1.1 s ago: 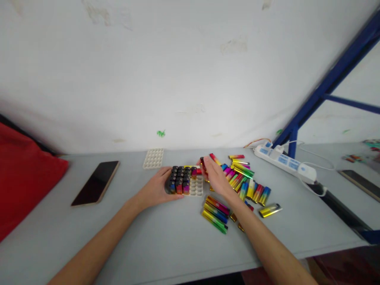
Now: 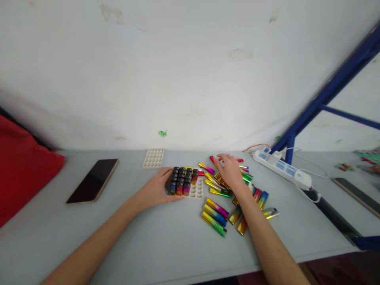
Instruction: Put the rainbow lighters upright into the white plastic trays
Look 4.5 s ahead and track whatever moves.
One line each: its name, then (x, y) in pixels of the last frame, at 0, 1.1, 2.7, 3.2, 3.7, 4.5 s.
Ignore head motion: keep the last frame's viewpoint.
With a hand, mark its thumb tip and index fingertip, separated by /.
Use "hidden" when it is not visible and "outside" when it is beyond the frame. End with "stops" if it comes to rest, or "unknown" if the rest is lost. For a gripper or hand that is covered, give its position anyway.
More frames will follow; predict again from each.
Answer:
pink-red and gold lighter: (214, 162) hidden (197, 181) stops
green and gold lighter: (243, 167) (243, 167) (243, 167) (243, 167) (243, 167) (229, 160)

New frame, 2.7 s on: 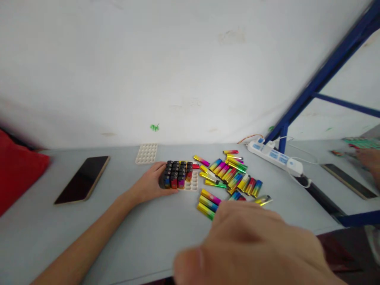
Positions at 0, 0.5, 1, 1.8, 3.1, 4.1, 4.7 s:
green and gold lighter: (235, 158) (235, 158) (235, 158) (223, 151) (202, 161) (191, 173) (190, 174)

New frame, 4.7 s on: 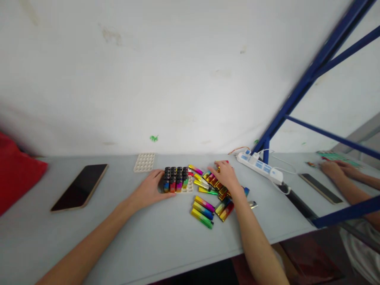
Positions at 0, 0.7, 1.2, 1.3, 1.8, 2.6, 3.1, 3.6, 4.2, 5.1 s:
blue and gold lighter: (210, 177) (205, 167) (204, 166) (205, 165) (203, 170) (190, 181) (185, 185) stops
red and gold lighter: (223, 162) (223, 162) (223, 162) (223, 162) (223, 162) (223, 162) (223, 162) (221, 161) (204, 151) (204, 167)
right hand: (209, 168)/(212, 166) (202, 166)/(205, 156) (196, 161)/(196, 164) (196, 159)/(197, 167) (191, 165)/(198, 178) (181, 186)/(191, 191) (192, 177)/(189, 179) (224, 162)/(218, 160) (208, 151)/(208, 153) (191, 162)/(198, 176)

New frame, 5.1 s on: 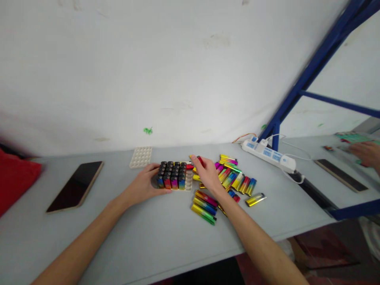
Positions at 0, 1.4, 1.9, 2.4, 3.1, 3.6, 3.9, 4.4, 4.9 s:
red and gold lighter: (200, 161) (189, 169) (180, 161) stops
yellow-gold lighter: (178, 163) (178, 163) (180, 163) (191, 157) (198, 158) (201, 161) (200, 161) (190, 166) (191, 167)
left hand: (171, 190)/(168, 174) (170, 189)/(167, 172) (162, 190)/(161, 171) (167, 189)/(164, 170) (172, 187)/(168, 171) stops
right hand: (189, 155)/(198, 168) (186, 174)/(187, 171) (187, 164)/(185, 163) (192, 160)/(193, 159) (201, 147)/(198, 152) (193, 154)/(203, 169) (192, 157)/(202, 168) (186, 163)/(195, 172) (188, 170)/(186, 165)

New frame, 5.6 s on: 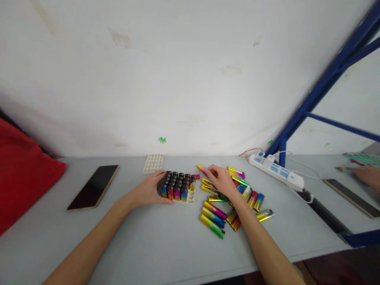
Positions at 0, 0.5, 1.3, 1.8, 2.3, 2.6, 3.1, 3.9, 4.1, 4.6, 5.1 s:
red and gold lighter: (196, 177) (206, 164) (209, 172) (204, 167) (199, 174) stops
magenta and gold lighter: (201, 168) (201, 168) (201, 168) (201, 168) (201, 168) (201, 168) (201, 168) (210, 162) (211, 165) (210, 170) (208, 167)
left hand: (172, 204)/(171, 180) (177, 197)/(174, 178) (179, 194)/(175, 177) stops
right hand: (201, 171)/(203, 176) (202, 163)/(205, 164) (197, 168)/(206, 181) (199, 167)/(202, 176) (196, 178)/(198, 182) (195, 181)/(195, 181) (213, 168)/(212, 169) (210, 159)/(209, 158) (213, 155)/(208, 159) (200, 167)/(208, 178) (200, 165)/(203, 173)

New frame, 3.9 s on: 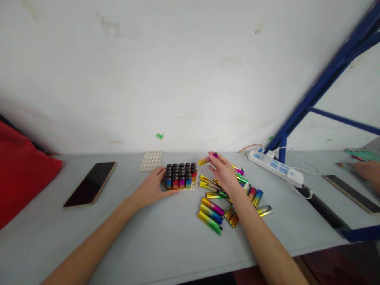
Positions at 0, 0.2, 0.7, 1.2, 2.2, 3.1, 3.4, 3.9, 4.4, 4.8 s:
magenta and gold lighter: (208, 158) (209, 161) (208, 167) (206, 164) (196, 178) stops
silver and gold lighter: (207, 180) (207, 180) (207, 180) (207, 180) hidden (208, 166) (211, 161) (207, 162) (205, 166) (204, 169)
right hand: (208, 155)/(207, 154) (211, 151)/(206, 156) (198, 163)/(206, 175) (198, 161)/(201, 169) (185, 184)/(200, 185) (201, 166)/(208, 165) (208, 158)/(209, 154) (204, 158)/(205, 156) unknown

